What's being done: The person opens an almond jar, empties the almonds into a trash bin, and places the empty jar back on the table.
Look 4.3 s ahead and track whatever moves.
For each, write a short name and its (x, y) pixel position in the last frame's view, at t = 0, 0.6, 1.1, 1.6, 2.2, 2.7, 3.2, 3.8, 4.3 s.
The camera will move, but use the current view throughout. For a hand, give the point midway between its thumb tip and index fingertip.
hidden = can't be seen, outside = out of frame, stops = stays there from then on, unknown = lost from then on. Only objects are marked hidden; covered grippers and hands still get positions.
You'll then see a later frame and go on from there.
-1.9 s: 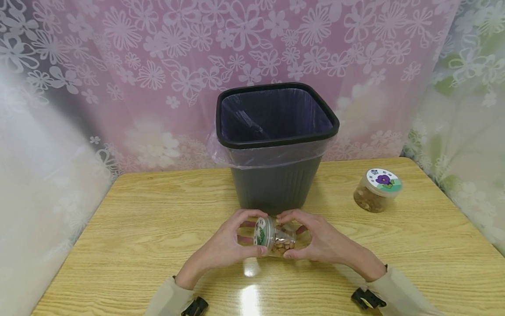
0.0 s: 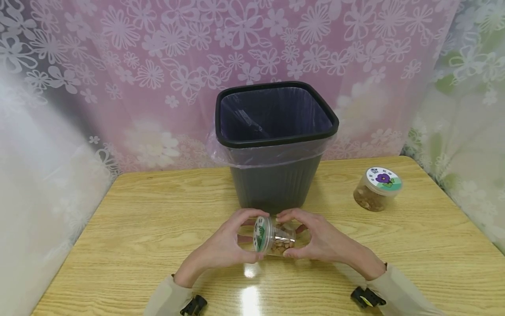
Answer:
left hand: (271, 235) (270, 232) (271, 230) (270, 228) (268, 224) (269, 235) (270, 232) (270, 228) (269, 227)

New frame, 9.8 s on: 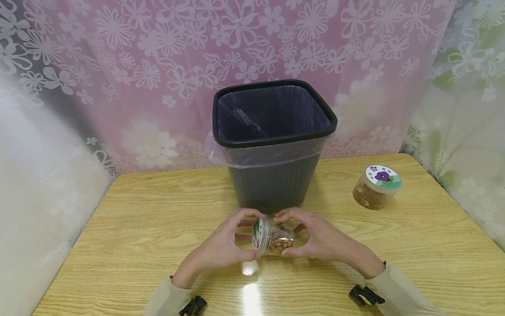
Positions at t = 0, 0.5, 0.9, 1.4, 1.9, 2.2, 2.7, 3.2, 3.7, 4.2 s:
clear plastic jar: (278, 236) (278, 237) (278, 236) (278, 236) (276, 235) (278, 236) (284, 235) (290, 234) stops
round jar lid with white underside: (260, 234) (260, 233) (260, 233) (257, 231) (235, 226) (224, 226) (216, 227) (210, 229) stops
bunch of almonds: (281, 243) (281, 244) (280, 243) (280, 243) (279, 242) (278, 242) (283, 239) (289, 237) stops
left hand: (267, 234) (268, 228) (268, 226) (266, 228) (244, 224) (234, 223) (226, 225) (220, 227) (214, 224) (207, 210)
right hand: (284, 237) (284, 237) (284, 237) (284, 237) (284, 235) (286, 234) (291, 232) (297, 231) (298, 231) (302, 231)

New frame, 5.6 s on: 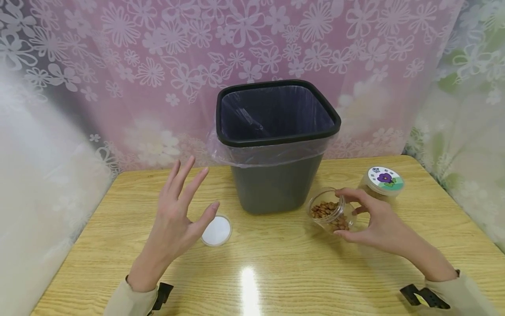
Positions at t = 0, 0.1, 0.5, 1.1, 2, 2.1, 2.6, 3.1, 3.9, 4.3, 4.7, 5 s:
clear plastic jar: (331, 212) (335, 207) (348, 196) (368, 178) (382, 138) (382, 134) (377, 117) (370, 109) (353, 94) (344, 86) (340, 82) (339, 80)
bunch of almonds: (329, 215) (333, 210) (344, 197) (364, 177) (378, 141) (378, 136) (370, 121) (365, 115) (353, 99) (345, 91) (339, 90) (337, 90)
left hand: (218, 186) (219, 184) (230, 173) (249, 164) (267, 151) (269, 151) (273, 149) (272, 153) (279, 152) stops
right hand: (340, 212) (344, 209) (360, 198) (379, 178) (403, 140) (403, 135) (392, 119) (384, 112) (360, 98) (354, 95) (346, 93) (344, 91)

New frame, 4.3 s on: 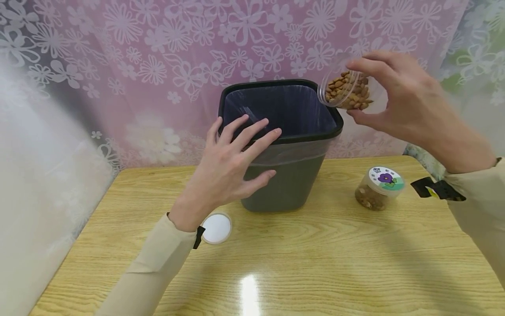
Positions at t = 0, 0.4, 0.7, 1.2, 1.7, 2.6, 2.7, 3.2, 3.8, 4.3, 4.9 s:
clear plastic jar: (347, 86) (343, 81) (342, 80) (341, 80) (340, 79) (335, 77) (334, 77) (333, 77) (329, 79) (323, 83) (314, 87)
bunch of almonds: (347, 91) (342, 90) (339, 90) (334, 91) (334, 92) (330, 91) (325, 94) (320, 97) (324, 97) (298, 124) hidden
right hand: (357, 95) (349, 93) (347, 91) (343, 92) (341, 91) (333, 90) (333, 90) (332, 89) (327, 92) (328, 98) (327, 102)

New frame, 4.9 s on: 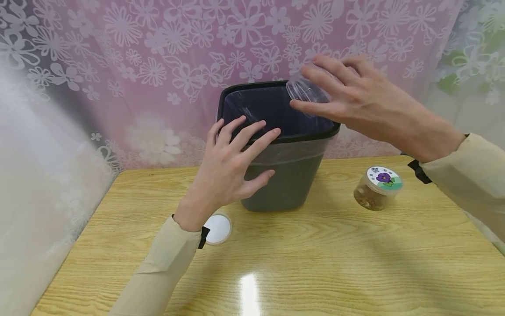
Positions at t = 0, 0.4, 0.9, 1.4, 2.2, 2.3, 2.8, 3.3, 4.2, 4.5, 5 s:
clear plastic jar: (312, 88) (312, 88) (309, 89) (315, 86) (333, 83) (336, 83) (352, 84) (365, 89) (375, 118) (377, 126) (379, 135)
right hand: (324, 103) (324, 102) (320, 103) (325, 99) (336, 95) (338, 94) (352, 95) (373, 97) (387, 121) (388, 130) (396, 143)

